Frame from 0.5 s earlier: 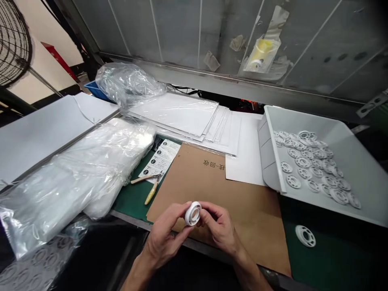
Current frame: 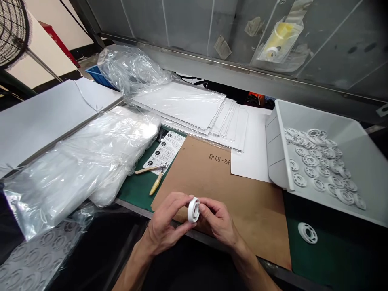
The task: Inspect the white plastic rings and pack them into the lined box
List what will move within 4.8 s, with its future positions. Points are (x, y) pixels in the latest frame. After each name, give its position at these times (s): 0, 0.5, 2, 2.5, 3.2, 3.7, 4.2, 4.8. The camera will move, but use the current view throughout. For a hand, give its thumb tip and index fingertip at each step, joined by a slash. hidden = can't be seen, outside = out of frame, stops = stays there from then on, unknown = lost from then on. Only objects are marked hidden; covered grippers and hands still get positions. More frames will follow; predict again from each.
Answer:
white plastic ring: (194, 210) (192, 207) hidden hidden (188, 212) (186, 207) (187, 208) (188, 212)

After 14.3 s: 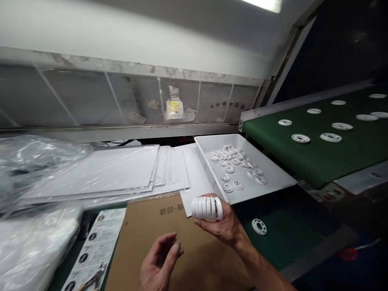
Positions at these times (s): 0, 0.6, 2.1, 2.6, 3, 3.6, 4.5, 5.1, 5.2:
stack of white plastic rings: (207, 209) (200, 238) (205, 240) (202, 226) (195, 243) (195, 262) (205, 244) (215, 247) (215, 247)
white plastic ring: hidden hidden (178, 258) (178, 263) (174, 263) (170, 266) (192, 260) stops
left hand: (177, 245)/(173, 240) (188, 251)/(182, 253) (185, 281)/(176, 242) (185, 283)/(176, 247) (182, 282)/(175, 251) (175, 283)/(168, 252) (190, 270)/(189, 250) (198, 277)/(187, 249) (199, 280)/(187, 249)
right hand: (197, 221)/(202, 201) (186, 261)/(189, 223) (185, 267)/(190, 237) (185, 236)/(194, 223) (174, 262)/(185, 234) (181, 278)/(180, 270) (199, 257)/(194, 243) (202, 274)/(199, 241) (202, 274)/(199, 240)

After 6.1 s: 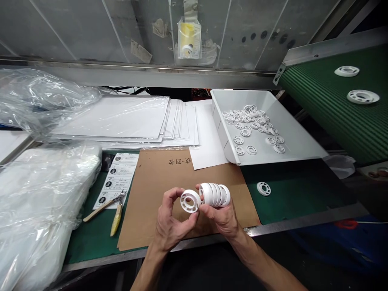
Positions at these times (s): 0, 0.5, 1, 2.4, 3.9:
stack of white plastic rings: (215, 195) (214, 188) (210, 193) (195, 204) (176, 203)
white plastic ring: (190, 201) (191, 205) (187, 202) (182, 215) hidden
left hand: (192, 210)/(183, 193) (195, 217)/(186, 196) (190, 210)/(182, 196) (184, 224)/(175, 208) (150, 244)/(166, 211)
right hand: (199, 208)/(200, 189) (198, 194)/(201, 186) (195, 200)/(199, 189) (186, 214)/(186, 204) (98, 251)/(105, 242)

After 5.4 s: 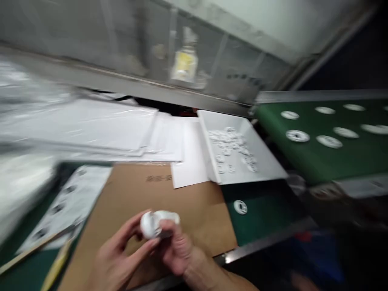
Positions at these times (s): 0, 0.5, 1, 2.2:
stack of white plastic rings: (168, 219) (170, 218) (172, 217) (163, 234)
white plastic ring: hidden hidden (148, 227) (137, 246)

